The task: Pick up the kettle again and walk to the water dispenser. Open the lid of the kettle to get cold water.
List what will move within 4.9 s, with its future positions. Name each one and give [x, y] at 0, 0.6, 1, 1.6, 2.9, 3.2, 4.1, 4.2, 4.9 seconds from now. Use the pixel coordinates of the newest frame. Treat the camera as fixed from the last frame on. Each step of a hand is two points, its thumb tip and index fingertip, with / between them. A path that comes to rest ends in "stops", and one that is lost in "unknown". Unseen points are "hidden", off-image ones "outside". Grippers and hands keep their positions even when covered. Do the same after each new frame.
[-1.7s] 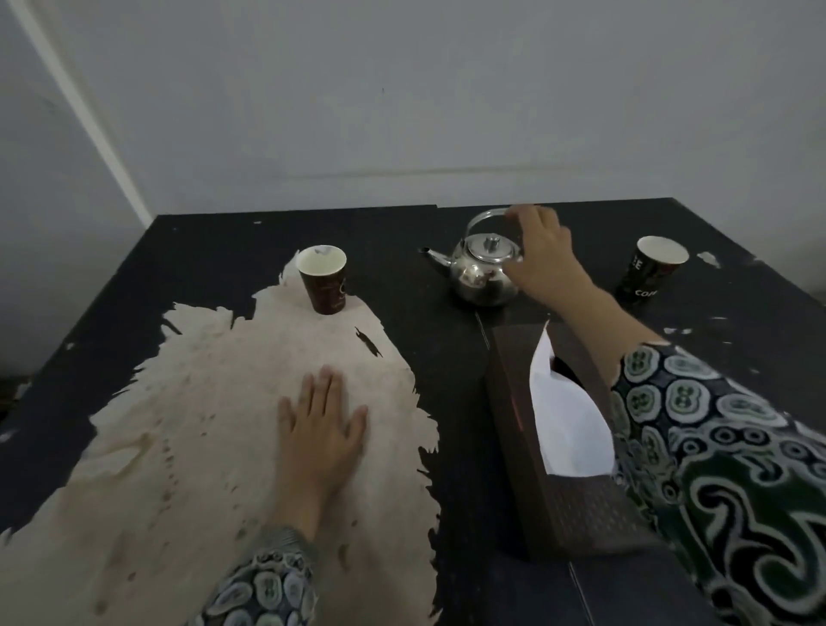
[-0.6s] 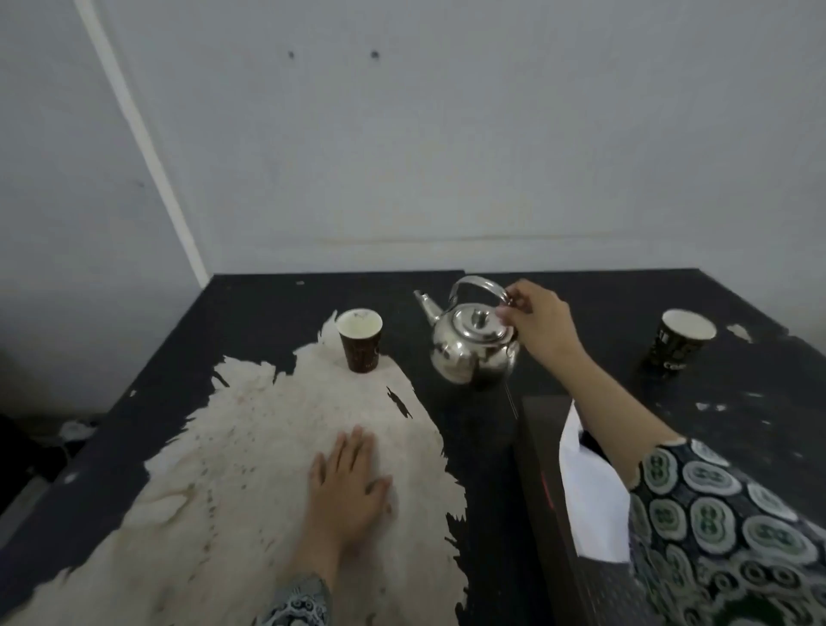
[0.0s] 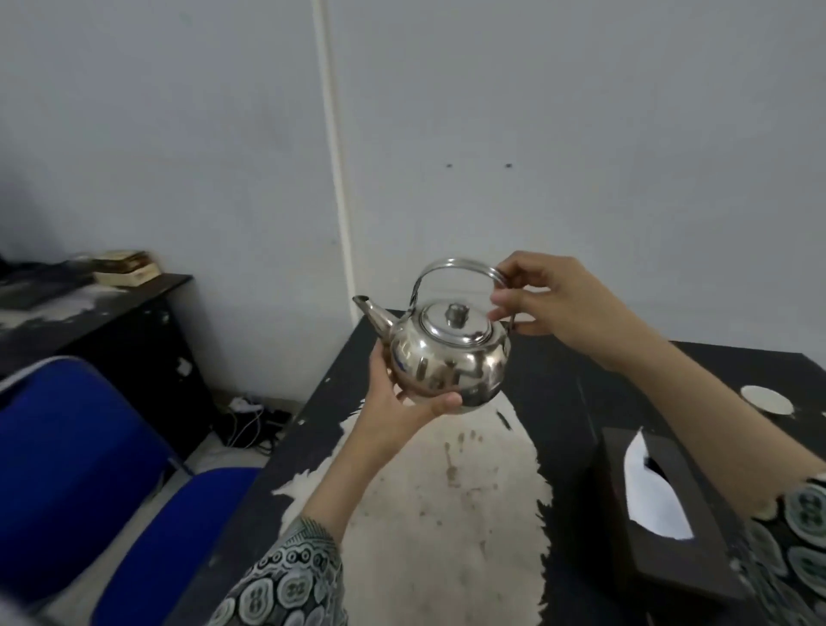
stainless steel kettle: [449, 356] outside outside outside outside outside outside outside outside
round steel kettle lid: [456, 321] outside outside outside outside outside outside outside outside
left hand: [465, 409]/[406, 326] outside outside outside outside outside outside outside outside
right hand: [491, 296]/[495, 296] outside outside outside outside outside outside outside outside

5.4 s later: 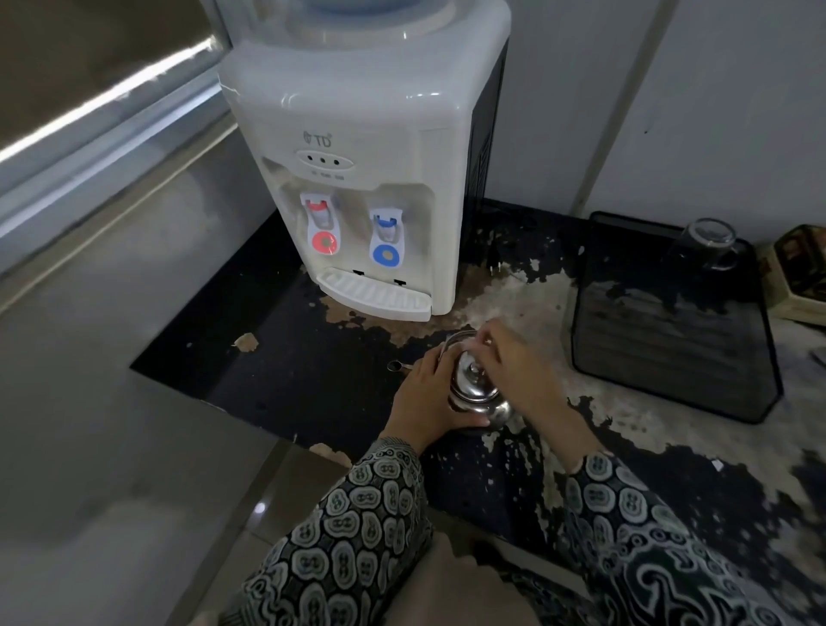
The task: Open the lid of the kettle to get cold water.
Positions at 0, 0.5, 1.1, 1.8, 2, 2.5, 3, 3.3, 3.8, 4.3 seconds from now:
stainless steel kettle: [478, 387] [474, 382] [472, 380] [480, 383] [482, 384] [483, 385] [466, 380] [418, 361] [376, 343] [373, 327]
round steel kettle lid: [474, 376] [474, 372] [471, 373] [497, 344] [524, 339] [541, 383] [549, 381] stops
left hand: [490, 421]/[462, 344] [489, 420]/[460, 343] [494, 409]/[465, 348] [492, 413]/[469, 352] [495, 412]/[471, 349] [498, 424]/[463, 345] [460, 428]/[445, 345] [382, 368]/[372, 342] [398, 398]/[356, 335] [374, 359]/[355, 301]
right hand: [465, 344]/[477, 346] [470, 367]/[476, 358] [474, 366]/[480, 366] [502, 326]/[506, 334] [530, 328]/[533, 329] [536, 383]/[550, 372] [486, 352]/[493, 358] [445, 359]/[459, 370] [403, 322]/[403, 348] [376, 357]/[404, 302]

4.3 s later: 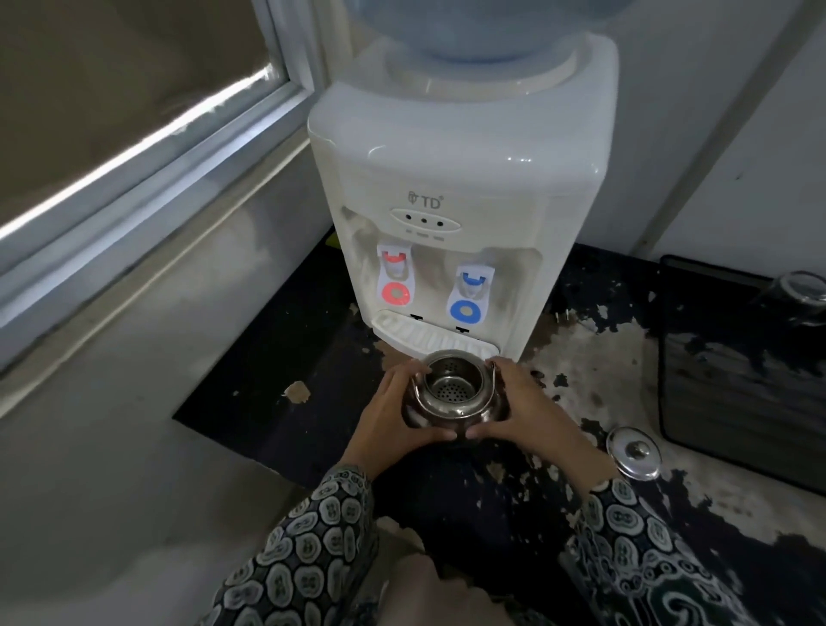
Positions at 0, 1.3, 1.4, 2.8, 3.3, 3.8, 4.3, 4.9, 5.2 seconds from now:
stainless steel kettle: [453, 394] [460, 350] [460, 351] [464, 349] stops
left hand: [457, 433]/[434, 364] [470, 393]/[441, 303] [472, 391]/[440, 303] stops
right hand: [460, 431]/[481, 362] [478, 320]/[473, 330] [475, 325]/[471, 340] [498, 337]/[485, 331] [497, 338]/[485, 333] [498, 337]/[486, 332] [497, 337]/[486, 332] [501, 349]/[502, 325] [503, 352]/[503, 324]

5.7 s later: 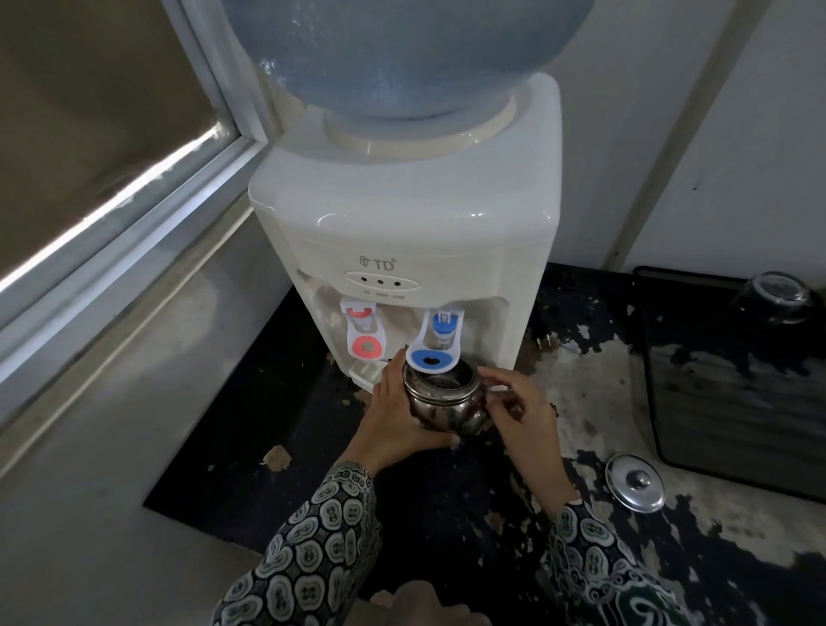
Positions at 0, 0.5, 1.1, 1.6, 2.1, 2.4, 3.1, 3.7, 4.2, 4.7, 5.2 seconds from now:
stainless steel kettle: [444, 396] [444, 397] [442, 399] [441, 397] [444, 400] [451, 420] [544, 506] [545, 508] [550, 509] [537, 511] [536, 516]
round steel kettle lid: [635, 483] [635, 483] [635, 483] [635, 483] [635, 483] [635, 483] [635, 483] [639, 490] [653, 440] [560, 515] [544, 508]
left hand: [461, 443]/[411, 348] [461, 445]/[412, 352] [460, 444]/[412, 355] [458, 444]/[412, 348] [458, 451]/[419, 369] [474, 478]/[424, 408] [566, 574]/[518, 506] [567, 554]/[506, 467] [570, 548]/[504, 466] stops
right hand: [490, 400]/[478, 371] [495, 351]/[477, 381] [447, 355]/[449, 373] [453, 357]/[453, 364] [516, 392]/[524, 382] [520, 416]/[512, 404] [625, 493]/[622, 492] [633, 513]/[622, 483] [668, 442]/[655, 420] [554, 503]/[532, 481] [549, 506]/[532, 485]

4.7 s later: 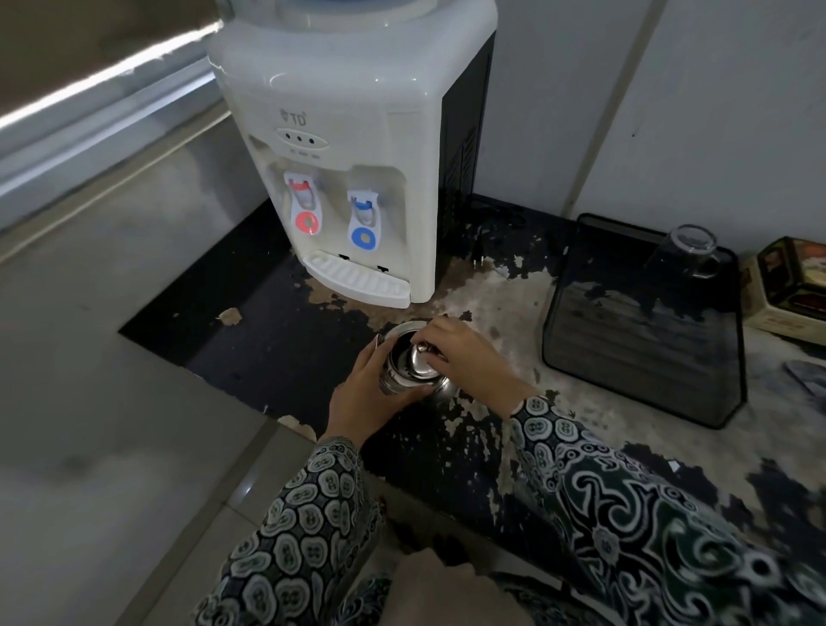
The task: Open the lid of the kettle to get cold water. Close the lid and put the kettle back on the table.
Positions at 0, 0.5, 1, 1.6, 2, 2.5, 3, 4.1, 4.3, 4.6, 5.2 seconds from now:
stainless steel kettle: [413, 361] [411, 365] [412, 365] [417, 365] [414, 367] [426, 379] [514, 469] hidden hidden hidden hidden
round steel kettle lid: [423, 359] [411, 350] [412, 354] [417, 352] [417, 356] [429, 366] [526, 448] hidden hidden hidden hidden
left hand: [429, 386]/[397, 331] [432, 387]/[396, 331] [424, 401]/[395, 328] [423, 390]/[398, 341] [426, 329]/[396, 344] [436, 335]/[417, 355] [520, 400]/[551, 417] unknown
right hand: [423, 353]/[413, 338] [419, 354]/[411, 339] [411, 347]/[404, 334] [430, 397]/[428, 342] [431, 381]/[432, 332] [442, 341]/[440, 342] [541, 367]/[512, 401] unknown

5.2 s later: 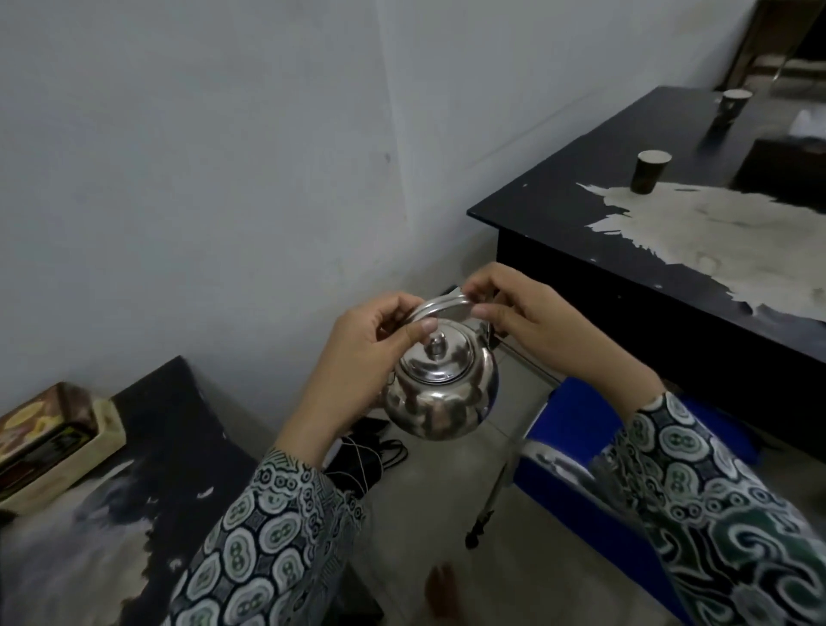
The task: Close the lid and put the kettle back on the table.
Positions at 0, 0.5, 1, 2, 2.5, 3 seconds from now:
stainless steel kettle: [439, 381] [454, 261] [473, 224] [567, 115] [655, 89] [690, 127]
round steel kettle lid: [436, 351] [453, 246] [474, 213] [575, 103] [663, 79] [698, 118]
left hand: [437, 317]/[443, 321] [446, 220]/[459, 224] [467, 192]/[476, 186] [575, 79]/[584, 77] [667, 59]/[673, 57] [700, 103]/[707, 97]
right hand: [472, 306]/[460, 298] [477, 214]/[468, 205] [495, 218]/[498, 211] [584, 111]/[600, 108] [669, 87]/[677, 86] [705, 123]/[710, 122]

